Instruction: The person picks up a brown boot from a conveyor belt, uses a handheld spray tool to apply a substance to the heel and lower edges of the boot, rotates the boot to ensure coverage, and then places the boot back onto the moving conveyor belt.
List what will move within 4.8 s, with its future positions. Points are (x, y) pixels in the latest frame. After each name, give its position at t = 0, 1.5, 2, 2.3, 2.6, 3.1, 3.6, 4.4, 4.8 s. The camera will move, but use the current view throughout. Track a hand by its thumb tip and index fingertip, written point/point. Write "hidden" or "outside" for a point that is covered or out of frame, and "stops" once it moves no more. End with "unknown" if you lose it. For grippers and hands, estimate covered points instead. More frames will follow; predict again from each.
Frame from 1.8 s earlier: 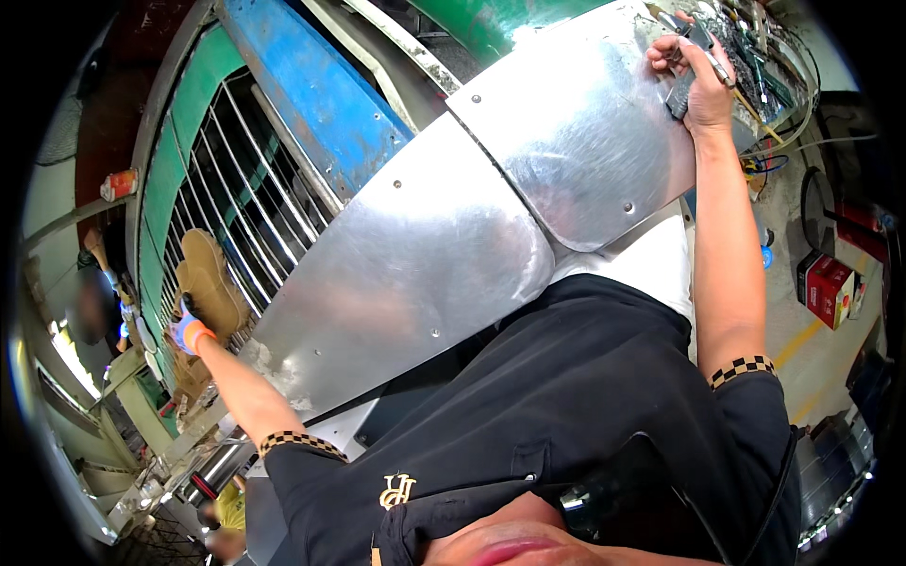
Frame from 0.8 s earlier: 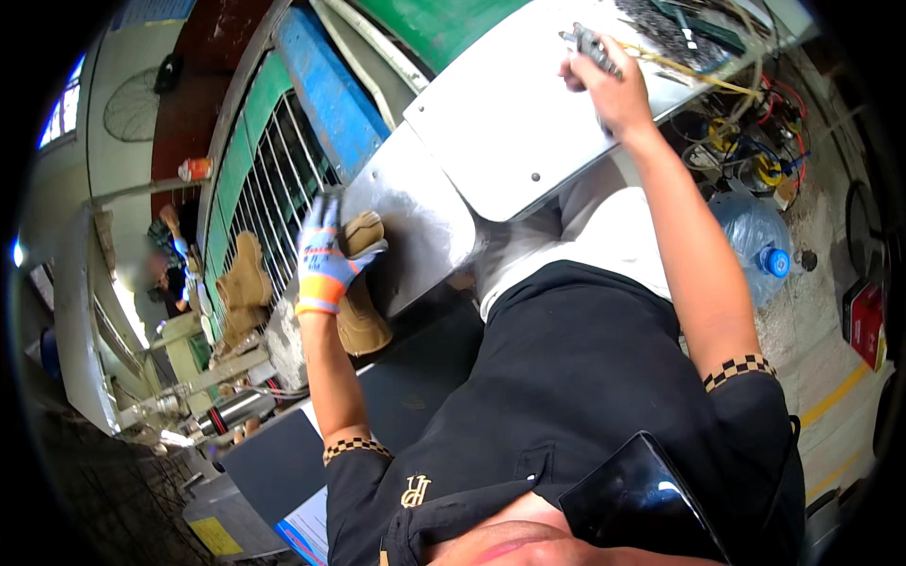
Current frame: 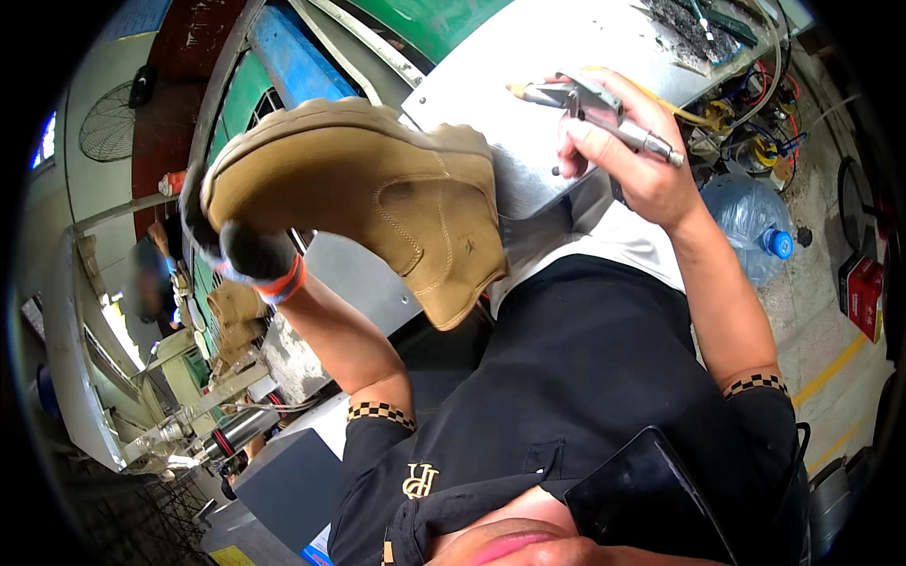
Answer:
metal spray gun with yellow hose: (597, 110) (495, 156) (525, 160) (507, 154) (485, 158) (423, 101) (479, 119) (478, 172) (482, 178)
brown suede boot: (382, 198) (357, 166) (363, 185) (357, 190) (355, 202) (353, 201) (354, 195) (356, 198) (378, 195)
left hand: (207, 233)/(195, 155) (226, 116)/(280, 73) (234, 154)/(285, 108) (261, 212)/(308, 173) (309, 252)/(326, 228) (314, 262)/(327, 249) (313, 261)/(326, 251) (326, 269)/(349, 257) (386, 293)/(441, 289)
right hand: (580, 130)/(554, 95) (490, 177)/(461, 134) (516, 179)/(507, 149) (492, 170)/(483, 140) (475, 170)/(469, 140) (428, 124)/(394, 79) (467, 135)/(451, 113) (466, 184)/(450, 144) (474, 189)/(454, 153)

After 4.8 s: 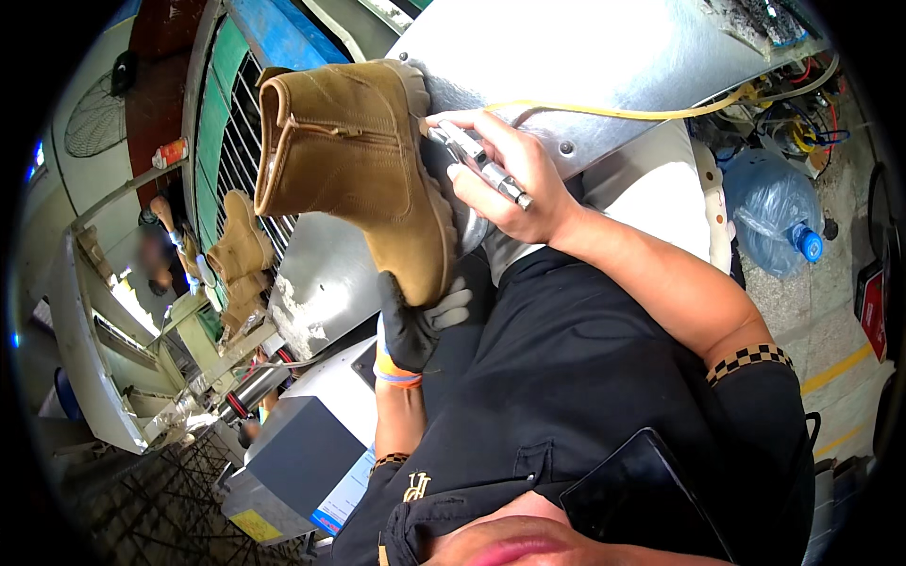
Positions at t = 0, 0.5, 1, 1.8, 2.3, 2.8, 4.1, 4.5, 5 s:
metal spray gun with yellow hose: (473, 157) (495, 163) (559, 206) (634, 195) (587, 255) outside outside outside outside
brown suede boot: (364, 166) (369, 150) (379, 142) (405, 170) (396, 187) (399, 193) hidden hidden hidden
brown suede boot: (239, 241) (239, 241) (239, 241) (239, 241) (239, 241) (239, 241) (239, 241) (249, 218) (267, 221)
left hand: (377, 274)/(439, 262) (393, 250)/(470, 241) (413, 228)/(501, 220) (446, 158)/(616, 168) (542, 193)/(584, 178) (305, 268)/(287, 221) (235, 126)/(214, 135) (234, 227)/(233, 251) (288, 291)/(281, 289)
right hand: (463, 172)/(438, 127) (477, 177)/(446, 134) (547, 230)/(520, 186) (612, 216)/(580, 155) (588, 258)/(570, 194) outside outside outside outside

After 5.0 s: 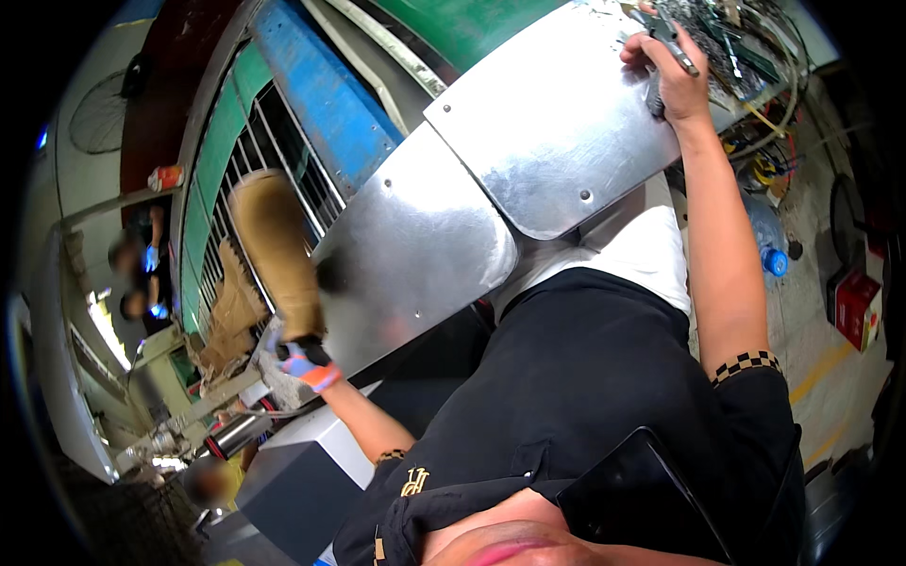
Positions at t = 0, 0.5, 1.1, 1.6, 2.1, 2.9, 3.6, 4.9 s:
metal spray gun with yellow hose: (664, 41) (642, 41) (685, 105) (444, 85) (535, 144) (562, 195) (512, 198) (609, 202)
brown suede boot: (279, 252) (421, 280) (491, 250) (405, 254) (416, 163) (402, 192) (364, 211) (440, 202)
left hand: (288, 329)/(281, 327) (442, 242)/(401, 182) (256, 266)/(226, 177) (296, 112)/(260, 65) (249, 102)/(267, 64) (253, 154)/(300, 113) (326, 278)/(350, 257) (478, 227)/(552, 218)
right hand: (644, 36)/(635, 17) (620, 53)/(612, 31) (671, 108)/(661, 69) (416, 135)/(346, 61) (514, 166)/(480, 112) (559, 217)/(533, 171) (506, 211)/(490, 162) (598, 222)/(570, 197)

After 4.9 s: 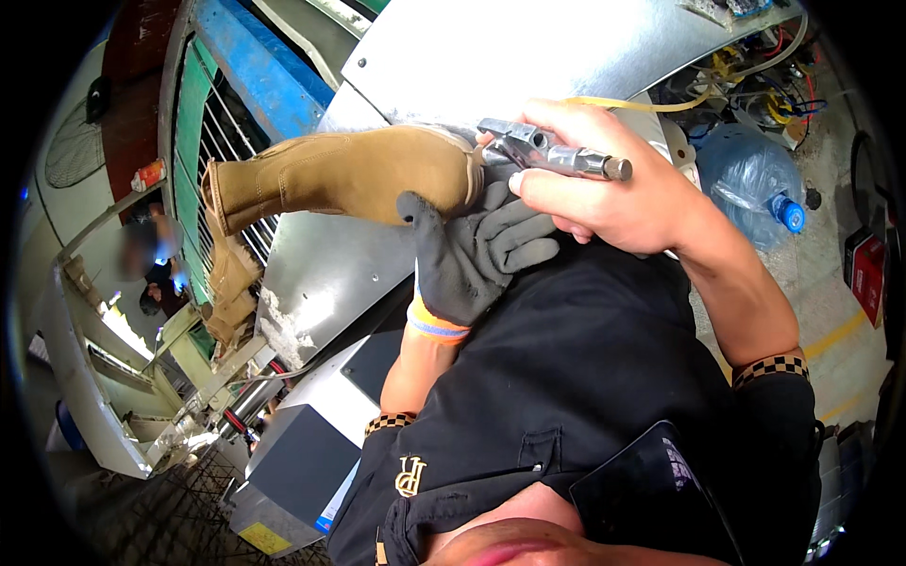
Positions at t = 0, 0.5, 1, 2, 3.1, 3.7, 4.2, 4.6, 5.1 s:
metal spray gun with yellow hose: (541, 150) (523, 167) (508, 107) outside outside outside outside outside outside
brown suede boot: (351, 174) (344, 184) (343, 182) (317, 109) hidden hidden hidden hidden hidden
brown suede boot: (231, 269) (231, 269) (231, 269) (231, 269) (231, 269) (224, 245) (200, 244) (309, 221) (325, 270)
left hand: (394, 194)/(499, 164) (391, 121)/(516, 91) (260, 350)/(242, 283) (198, 153)/(205, 118) (196, 271)/(198, 286) (220, 262)/(216, 277) (226, 246)/(228, 257) (364, 303)/(346, 290) (345, 214)/(276, 164)
right hand: (521, 181)/(489, 148) (515, 173)/(482, 115) (485, 128)/(467, 93) outside outside outside outside outside outside

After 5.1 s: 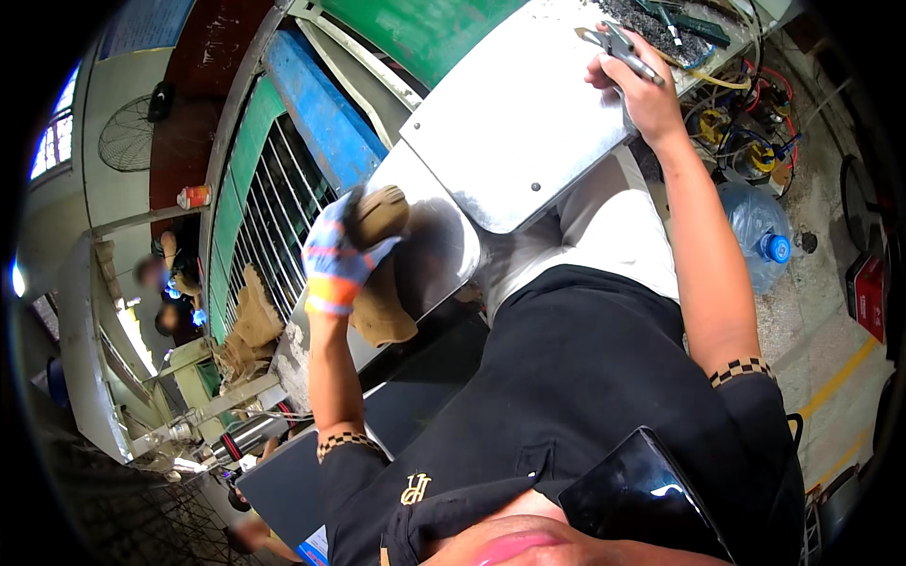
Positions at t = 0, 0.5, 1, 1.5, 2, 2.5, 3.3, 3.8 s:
metal spray gun with yellow hose: (620, 54) (609, 98) (356, 103) (453, 133) (496, 176) (518, 184) (480, 192) (490, 213)
brown suede boot: (375, 269) (381, 211) (379, 193) (369, 172) (371, 179) (369, 194) (368, 235) (387, 212)
left hand: (391, 241)/(344, 189) (269, 229)/(236, 164) (269, 135)/(242, 94) (257, 135)/(296, 81) (247, 142)/(292, 105) (256, 167)/(300, 129) (351, 310)/(382, 305) (395, 297)/(448, 296)
right hand: (606, 53)/(596, 29) (593, 104)/(579, 71) (342, 143)/(281, 80) (439, 155)/(413, 117) (486, 196)/(459, 158) (509, 197)/(491, 165) (471, 200)/(456, 167) (481, 222)/(466, 186)

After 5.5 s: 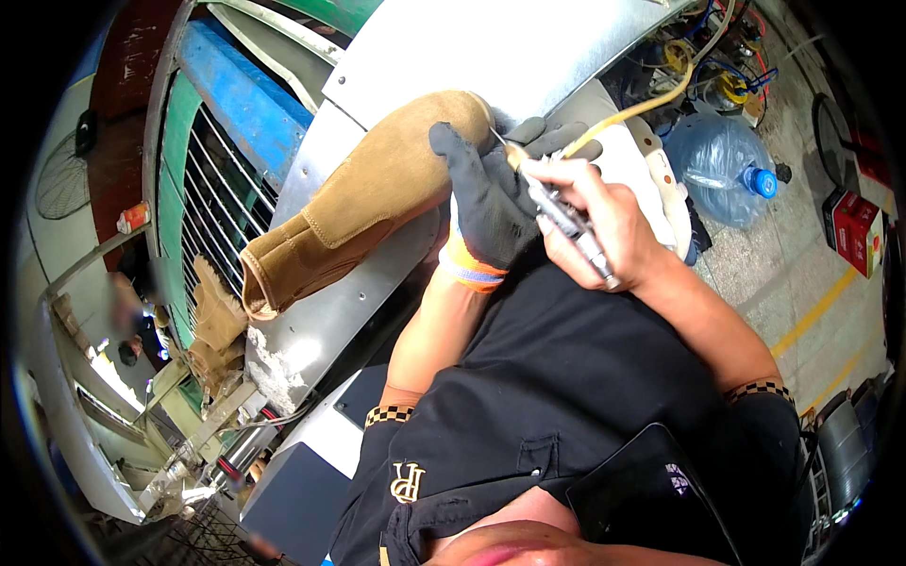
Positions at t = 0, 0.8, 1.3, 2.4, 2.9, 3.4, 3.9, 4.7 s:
metal spray gun with yellow hose: (559, 212) outside outside outside (353, 30) (350, 26) (364, 21) outside
brown suede boot: (365, 195) (349, 180) outside hidden hidden hidden hidden hidden
brown suede boot: (217, 308) (217, 308) (217, 308) (217, 308) (217, 308) (209, 266) (260, 271) (186, 349)
left hand: (408, 137)/(549, 121) (239, 211)/(243, 188) unknown
right hand: (556, 216)/(537, 163) outside outside outside (339, 43)/(329, 20) (340, 43)/(328, 19) (345, 40)/(337, 16) (604, 5)/outside

